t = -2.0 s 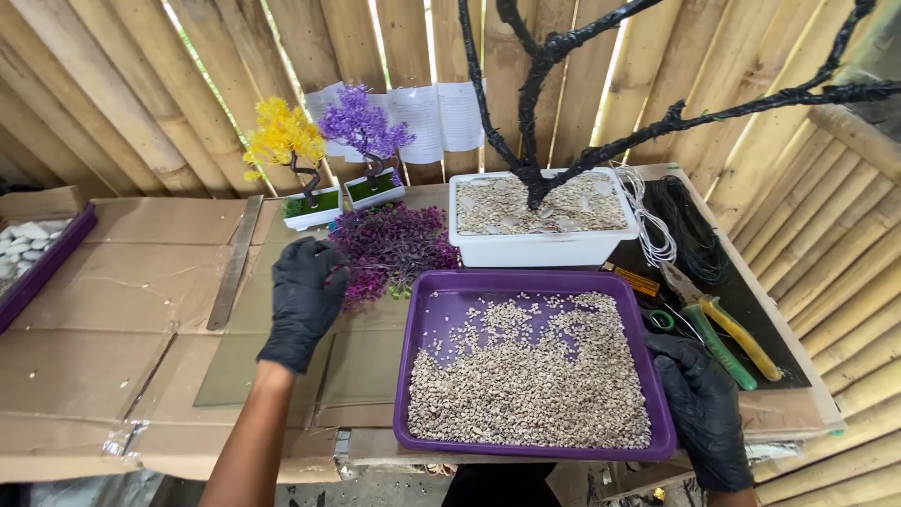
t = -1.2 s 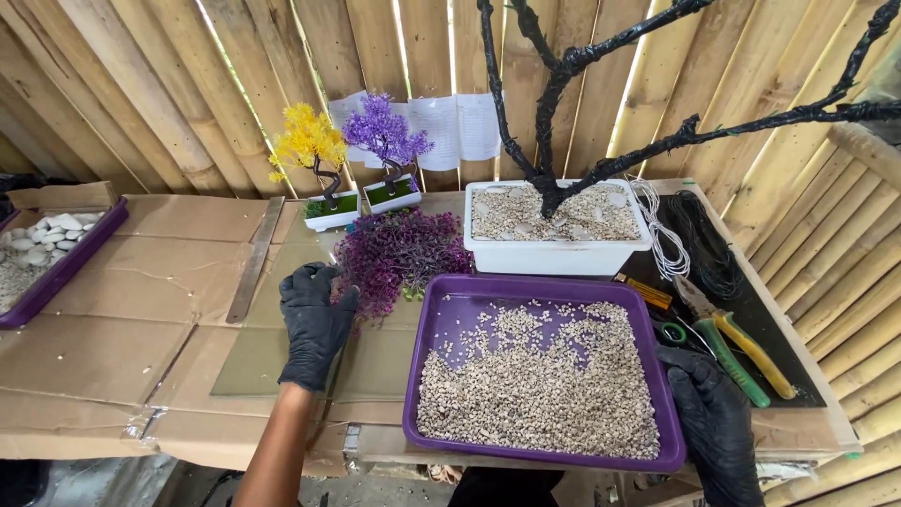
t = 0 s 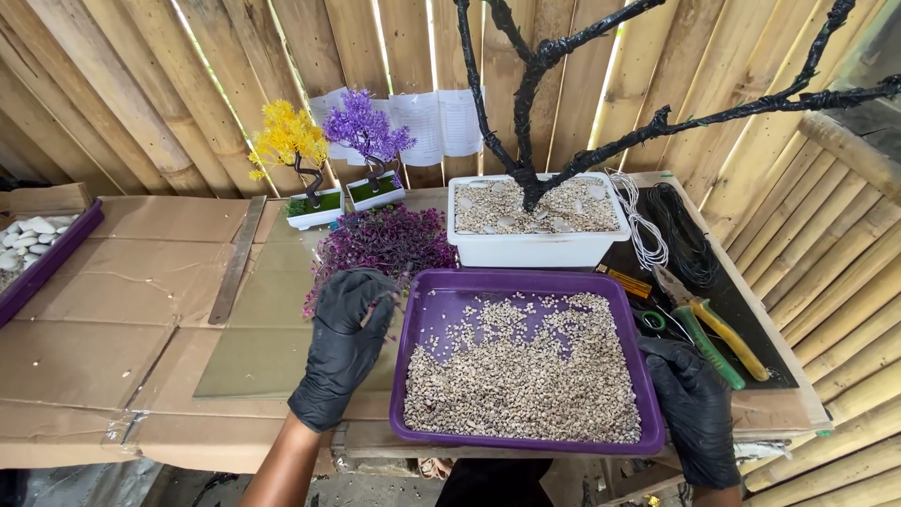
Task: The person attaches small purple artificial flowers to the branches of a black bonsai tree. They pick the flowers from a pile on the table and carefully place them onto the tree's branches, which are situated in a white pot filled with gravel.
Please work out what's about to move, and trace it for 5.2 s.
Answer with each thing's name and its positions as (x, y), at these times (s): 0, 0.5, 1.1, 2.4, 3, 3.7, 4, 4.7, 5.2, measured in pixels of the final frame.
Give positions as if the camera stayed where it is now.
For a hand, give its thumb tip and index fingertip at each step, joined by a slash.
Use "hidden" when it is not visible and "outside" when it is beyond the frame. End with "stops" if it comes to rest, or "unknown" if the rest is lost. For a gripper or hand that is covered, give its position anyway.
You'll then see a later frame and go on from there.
small purple flower sprig: (377, 304) (463, 437) (513, 400) (466, 145) (473, 174) (506, 211) (516, 211) stops
left hand: (385, 293)/(396, 294) (486, 409)/(485, 414) (504, 407)/(513, 369) (510, 169)/(497, 170) (504, 190)/(501, 180) (521, 190)/(528, 182) (519, 189)/(530, 181) (522, 192)/(532, 175) (525, 194)/(533, 172)
right hand: (651, 360)/(642, 341) (578, 412)/(576, 371) (544, 400)/(544, 394) (550, 195)/(558, 173) (556, 194)/(564, 189) (552, 196)/(557, 192) stops

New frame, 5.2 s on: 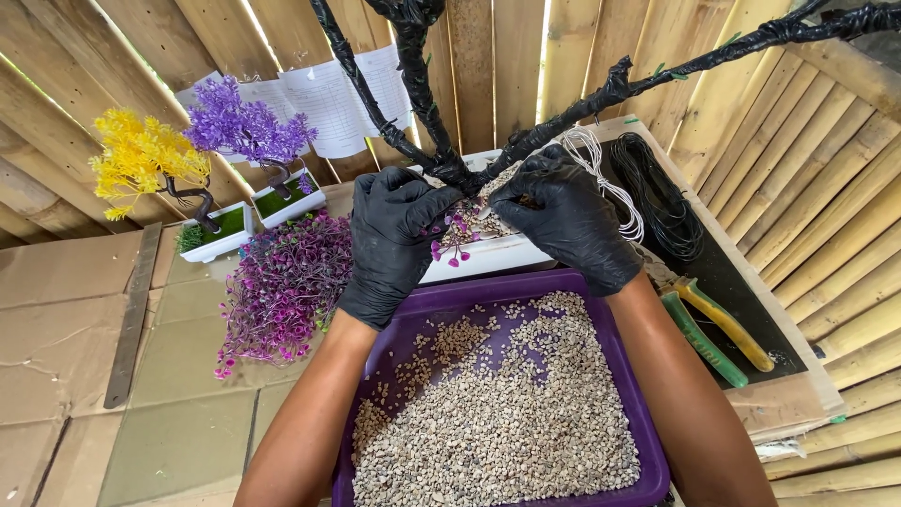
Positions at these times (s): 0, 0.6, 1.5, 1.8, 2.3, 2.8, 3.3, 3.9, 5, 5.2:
small purple flower sprig: (455, 237) (460, 254) (453, 248) (453, 248) (459, 247) (474, 243) (484, 243) (490, 224) (479, 216) (474, 211)
left hand: (457, 211)/(462, 179) (460, 206)/(471, 182) (460, 211)/(466, 188) (457, 209)/(464, 191) (472, 216)/(473, 185) (462, 209)/(457, 206) (460, 209)/(451, 209) (443, 215)/(440, 198) (447, 216)/(446, 211) (448, 212)/(443, 210)
right hand: (497, 199)/(497, 194) (494, 200)/(497, 198) (500, 203)/(504, 198) (496, 205)/(502, 198) (495, 204)/(500, 200) (487, 209)/(491, 189) (492, 223)/(477, 188) (478, 213)/(475, 185) (469, 206)/(479, 186) (463, 202)/(473, 182)

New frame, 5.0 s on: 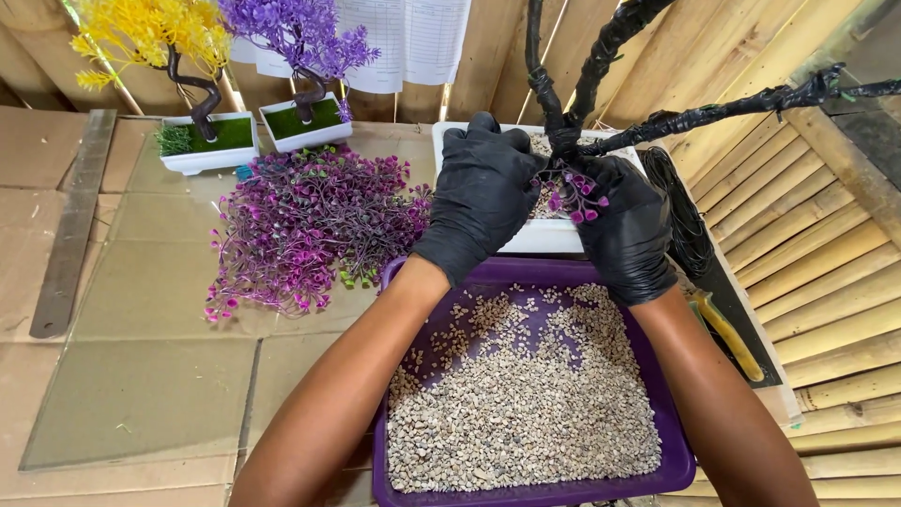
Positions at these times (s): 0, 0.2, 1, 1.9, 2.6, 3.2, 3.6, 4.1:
small purple flower sprig: (574, 193) (574, 186) (581, 203) (539, 188) (561, 189) (570, 211) (580, 209) (623, 196)
left hand: (533, 185)/(534, 180) (540, 181)/(536, 178) (537, 187)/(543, 155) (537, 175)/(544, 152) (545, 172)/(549, 147) (545, 168)/(548, 146) (546, 172)/(549, 153) (555, 173)/(549, 150)
right hand: (568, 180)/(586, 161) (567, 174)/(584, 155) (563, 192)/(582, 154) (562, 191)/(570, 158) (565, 195)/(573, 158) (579, 187)/(582, 166) (571, 180)/(566, 166) (571, 184)/(595, 156)

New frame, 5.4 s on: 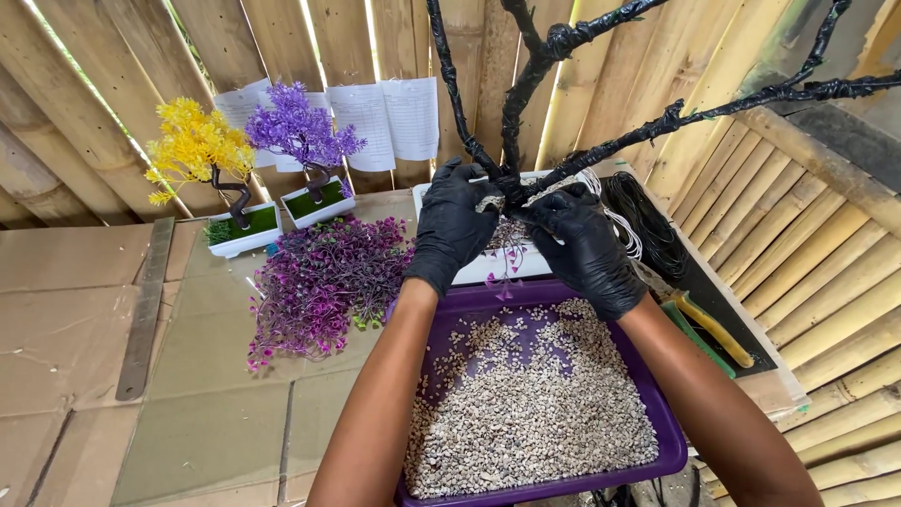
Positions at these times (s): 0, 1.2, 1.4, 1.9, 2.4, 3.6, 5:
small purple flower sprig: (505, 258) (517, 232) (519, 230) (517, 232) (516, 230) (527, 234) (527, 234)
left hand: (497, 210)/(502, 189) (488, 206)/(498, 194) (492, 209)/(501, 196) (495, 209)/(500, 197) (496, 207)/(502, 196) (324, 311)/(321, 285) (301, 246)/(294, 252)
right hand: (524, 227)/(512, 220) (545, 227)/(537, 211) (554, 220)/(533, 206) (552, 223)/(534, 212) (541, 205)/(538, 193) (523, 343)/(518, 323) (519, 357)/(513, 329)

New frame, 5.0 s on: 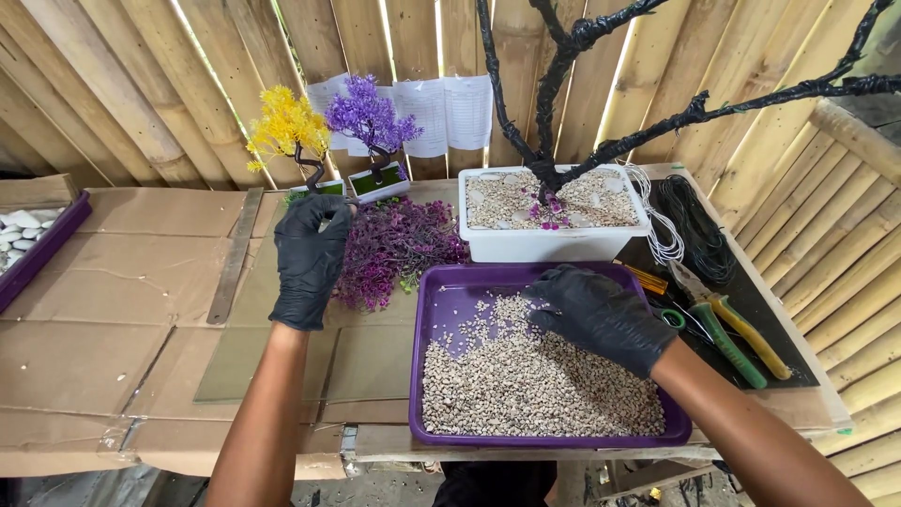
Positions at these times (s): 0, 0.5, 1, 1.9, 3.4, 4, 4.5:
small purple flower sprig: (352, 213) (398, 255) (425, 245) (385, 263) (417, 230) (433, 274) (541, 288)
left hand: (354, 203)/(348, 207) (385, 244)/(386, 244) (335, 259)/(334, 257) (373, 259)/(375, 247) (374, 252)/(338, 211) (406, 275)/(409, 262) (477, 292)/(485, 278)
right hand: (531, 322)/(529, 298) (426, 296)/(405, 272) (426, 277)/(415, 251) (433, 288)/(403, 256) (433, 228)/(425, 220) (475, 264)/(466, 261) (609, 282)/(614, 262)

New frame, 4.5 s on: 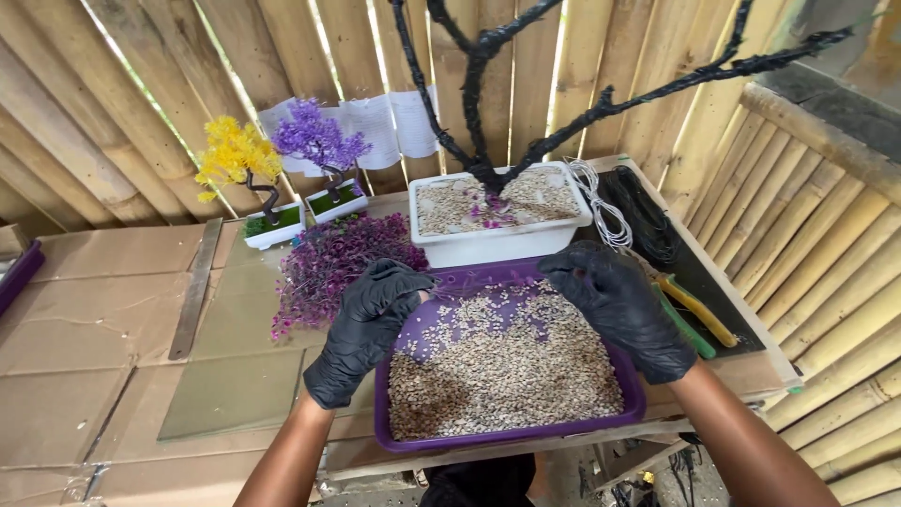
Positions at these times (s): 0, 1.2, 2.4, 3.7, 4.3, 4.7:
small purple flower sprig: (486, 286) (574, 256) (537, 170) (532, 158) (515, 166) (527, 155)
left hand: (426, 297)/(432, 282) (529, 263)/(526, 257) (452, 219)/(450, 206) (482, 195)/(482, 178) (482, 196)/(480, 185) (479, 194)/(479, 185)
right hand: (549, 273)/(551, 254) (539, 273)/(542, 240) (518, 178)/(528, 155) (505, 187)/(516, 175) (502, 192)/(506, 183) (503, 193)/(507, 186)

